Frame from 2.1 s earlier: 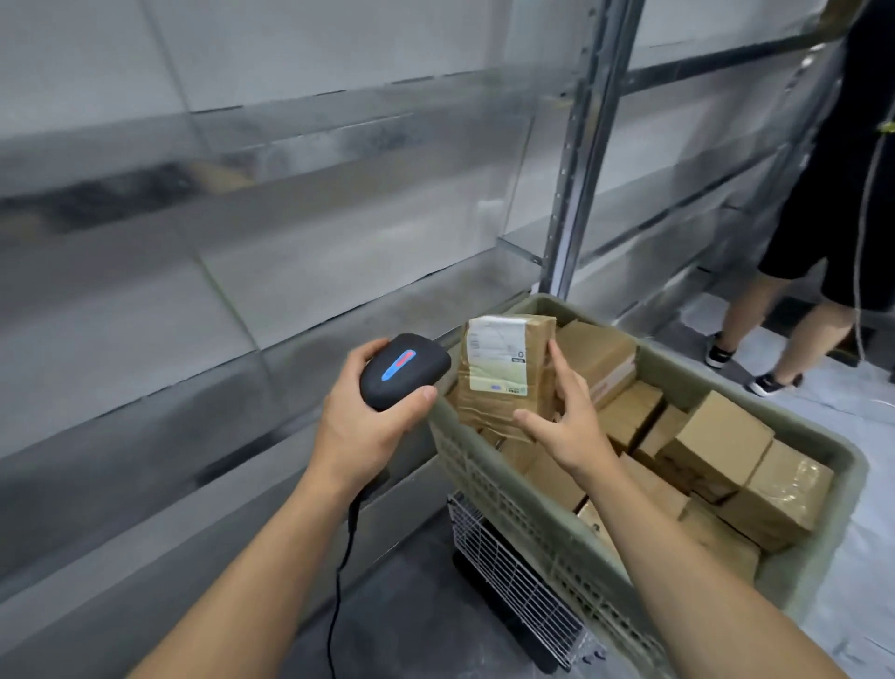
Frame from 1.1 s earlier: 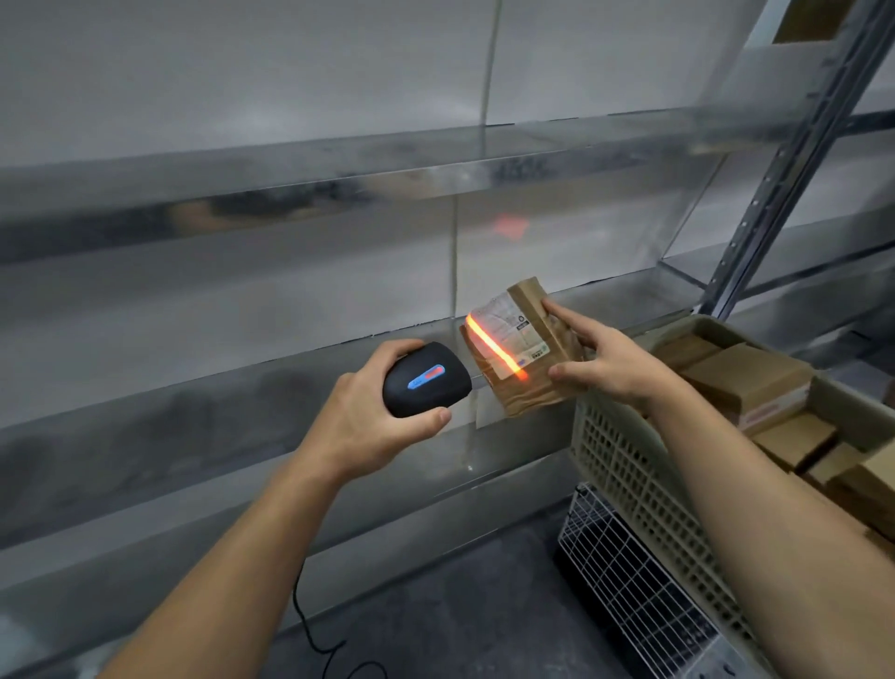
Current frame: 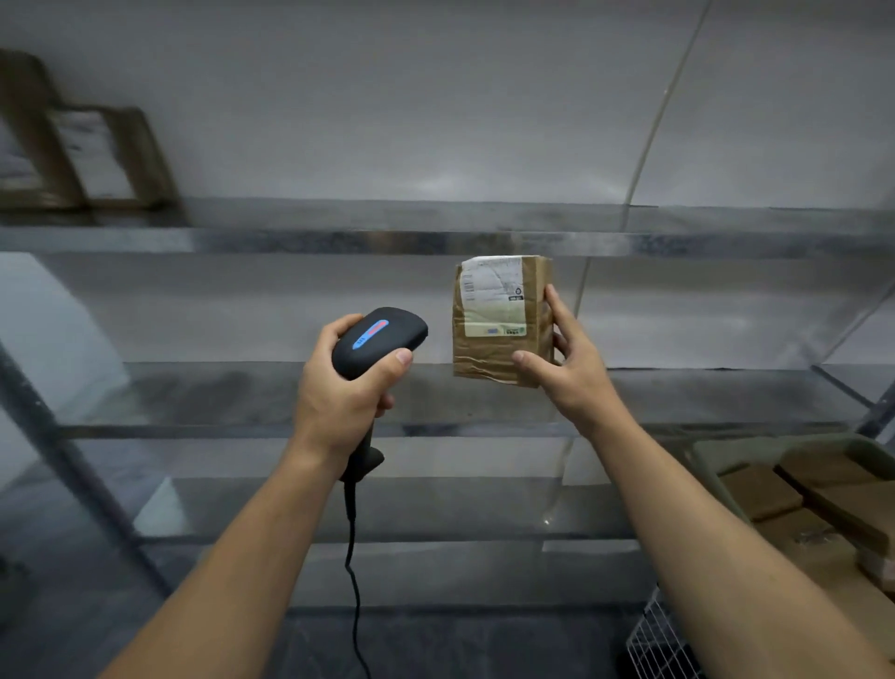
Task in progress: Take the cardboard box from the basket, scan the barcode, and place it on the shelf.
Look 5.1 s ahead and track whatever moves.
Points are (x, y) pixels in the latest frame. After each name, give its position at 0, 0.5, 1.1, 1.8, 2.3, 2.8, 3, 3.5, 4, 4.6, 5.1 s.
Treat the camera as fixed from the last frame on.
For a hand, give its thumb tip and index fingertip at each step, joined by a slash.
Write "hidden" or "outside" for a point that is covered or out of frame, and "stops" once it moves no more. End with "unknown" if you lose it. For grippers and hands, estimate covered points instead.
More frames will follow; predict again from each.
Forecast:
black barcode scanner: (378, 340) (256, 293) (104, 215) (6, 168) (25, 171) (38, 180) (57, 183) (177, 174) (428, 222) (698, 344) (848, 395)
crumpled box with white and yellow label: (502, 319) (416, 241) (266, 175) (165, 151) (159, 155) (156, 154) (158, 154) (158, 154) hidden hidden hidden
left hand: (407, 353)/(374, 320) (295, 304)/(246, 270) (133, 218)/(93, 195) (29, 170)/(1, 152) (47, 175)/(21, 157) (61, 185)/(25, 163) (77, 186)/(45, 165) (191, 178)/(178, 160) (444, 233)/(430, 203) (721, 367)/(700, 326) (874, 418)/(855, 382)
right hand: (513, 357)/(544, 286) (426, 287)/(470, 195) (283, 219)/(317, 129) (188, 187)/(208, 107) (173, 180)/(201, 115) (172, 178)/(204, 119) (178, 175)/(213, 121) (278, 177)/(296, 139) (506, 259)/(533, 224) (770, 432)/(825, 411) outside

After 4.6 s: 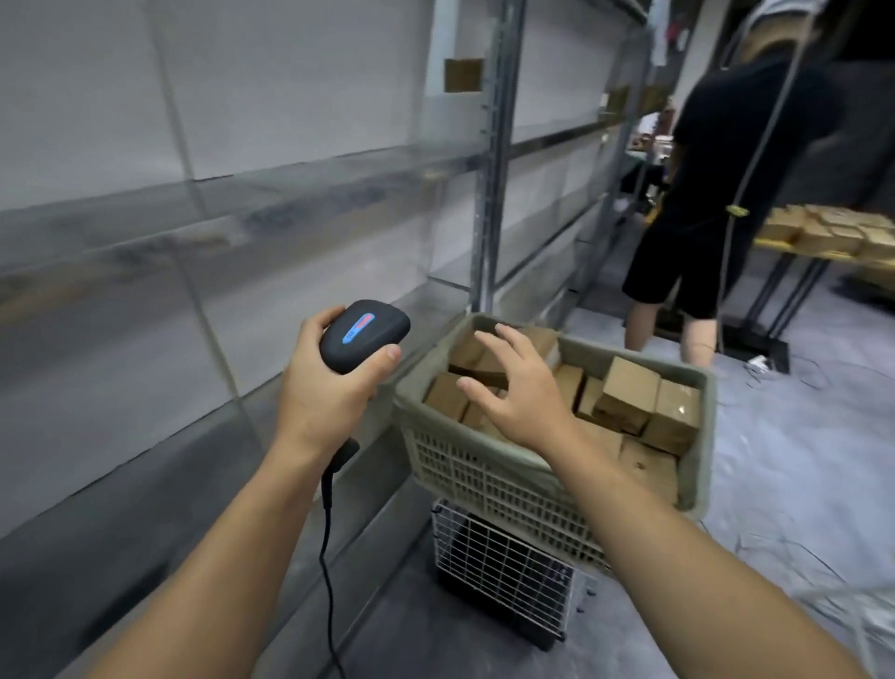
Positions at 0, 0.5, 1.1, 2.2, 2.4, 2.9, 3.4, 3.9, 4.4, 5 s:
black barcode scanner: (364, 333) (477, 307) (540, 316) (538, 333) (536, 329) (534, 331) stops
box with black-scribbled white label: (628, 393) (628, 393) (628, 393) (614, 390) (607, 388) (593, 397) (608, 396) (609, 403) (589, 408) (595, 418)
left hand: (398, 349)/(353, 310) (500, 318)/(474, 293) (557, 327)/(540, 307) (554, 337)/(534, 328) (551, 334)/(532, 322) (551, 336)/(529, 324) (550, 341)/(530, 327) stops
right hand: (458, 376)/(476, 332) (538, 359)/(556, 333) (598, 365)/(624, 358) (588, 390)/(610, 377) (587, 386)/(608, 372) (597, 394)/(615, 384) (579, 394)/(618, 378) (587, 392)/(620, 391) (598, 405)/(616, 394) (596, 412)/(614, 399)

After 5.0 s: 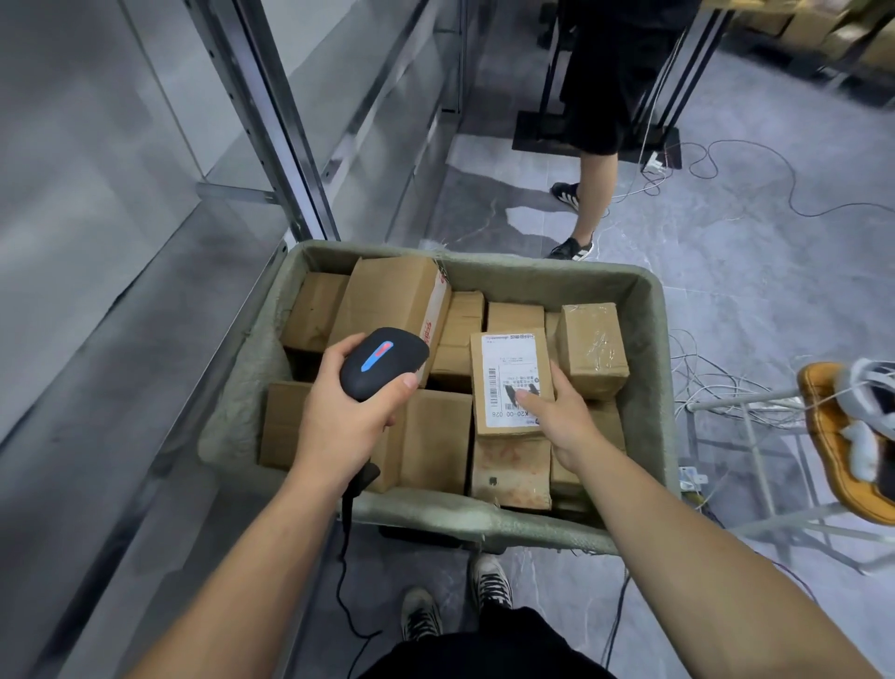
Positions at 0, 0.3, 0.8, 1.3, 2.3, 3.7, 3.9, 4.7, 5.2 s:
black barcode scanner: (382, 361) (388, 369) (400, 427) (383, 546) hidden hidden hidden hidden hidden
box with black-scribbled white label: (512, 381) (499, 349) (481, 328) (462, 358) hidden hidden hidden hidden hidden
left hand: (415, 380)/(374, 337) (419, 398)/(381, 341) (426, 465)/(394, 392) (440, 593)/(367, 489) unknown
right hand: (516, 400)/(535, 360) (512, 365)/(531, 310) (499, 336)/(495, 260) (483, 368)/(473, 279) unknown

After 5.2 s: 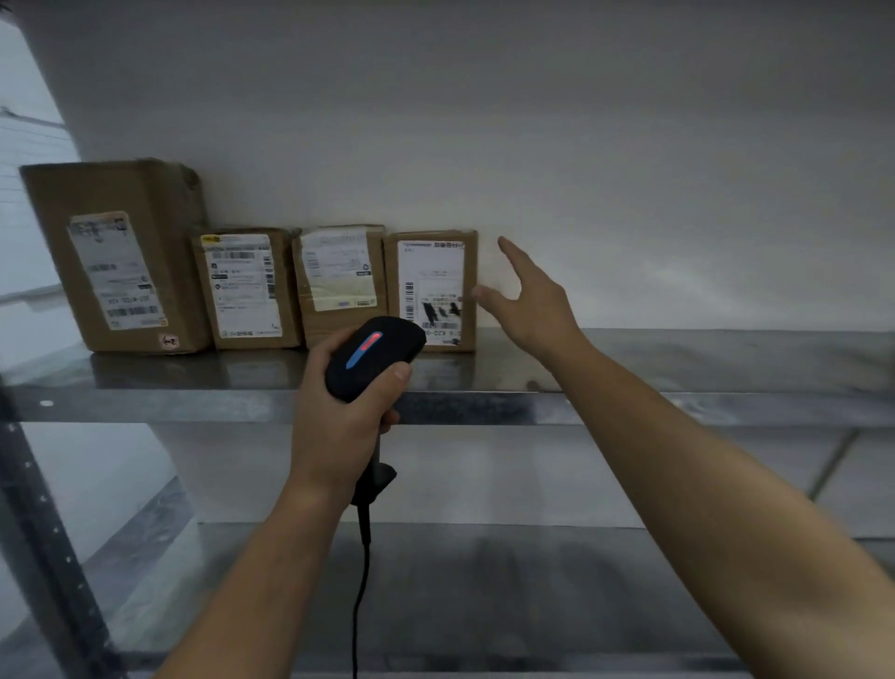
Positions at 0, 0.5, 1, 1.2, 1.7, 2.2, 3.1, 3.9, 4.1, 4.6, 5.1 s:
black barcode scanner: (372, 356) (639, 364) outside outside outside outside outside outside outside outside outside
left hand: (403, 369)/(367, 330) (696, 385)/(615, 331) outside outside outside outside outside outside outside outside outside
right hand: (475, 284)/(505, 234) (742, 330)/(740, 295) outside outside outside outside unknown

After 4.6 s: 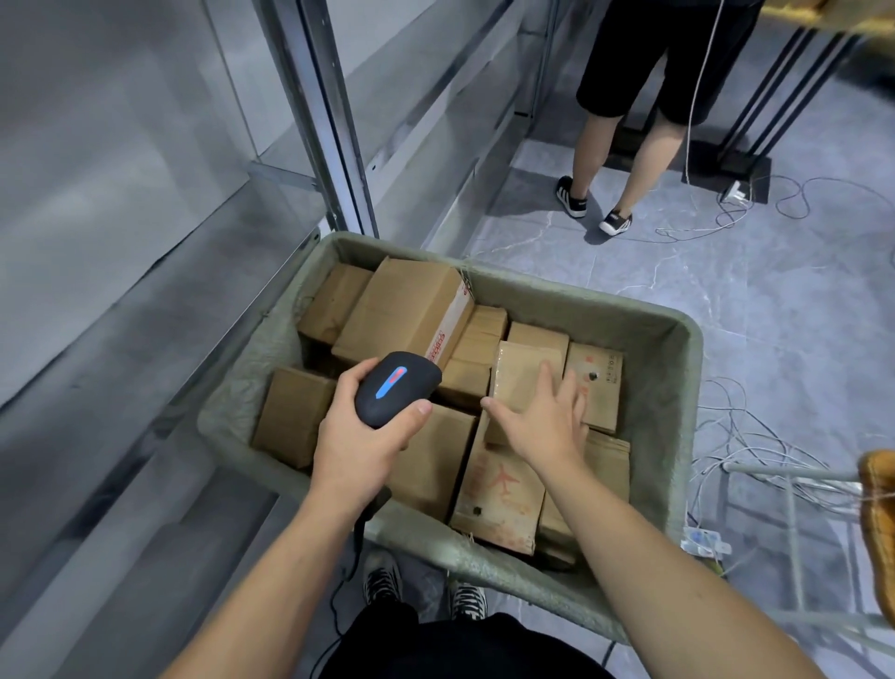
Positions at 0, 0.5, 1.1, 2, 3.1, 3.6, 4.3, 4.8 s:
black barcode scanner: (396, 386) (392, 385) (410, 387) (412, 396) outside outside hidden hidden
small taped box marked 2859: (524, 388) (513, 383) (531, 396) (514, 392) (426, 452) (276, 505) outside hidden
left hand: (428, 405)/(389, 361) (425, 403)/(384, 361) (441, 406)/(404, 362) (443, 416)/(404, 369) outside/(174, 622) outside unknown
right hand: (486, 395)/(548, 359) (504, 397)/(543, 356) (546, 411)/(547, 367) (511, 408)/(533, 355) (413, 477)/(470, 407) (265, 547)/(310, 439) unknown

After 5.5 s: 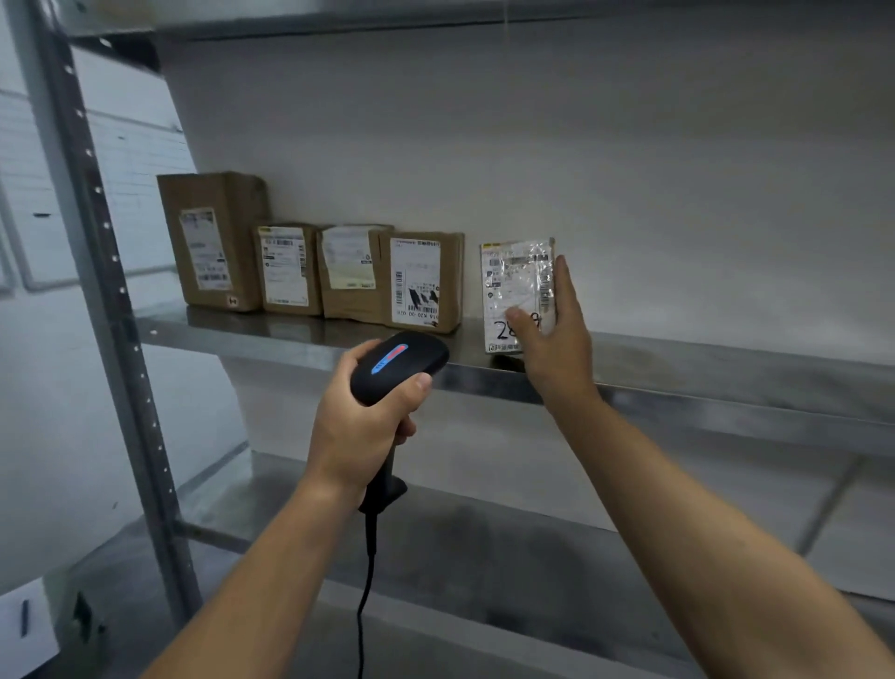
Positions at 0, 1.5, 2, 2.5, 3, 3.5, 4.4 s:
black barcode scanner: (397, 365) (398, 344) (492, 356) (827, 461) outside outside outside
small taped box marked 2859: (517, 295) (483, 292) (482, 292) (482, 292) hidden hidden hidden
left hand: (426, 379)/(395, 347) (421, 353)/(398, 327) (518, 368)/(490, 336) (884, 497)/(816, 432) outside outside outside
right hand: (513, 309)/(560, 256) (484, 305)/(528, 252) (559, 330)/(584, 288) outside outside unknown

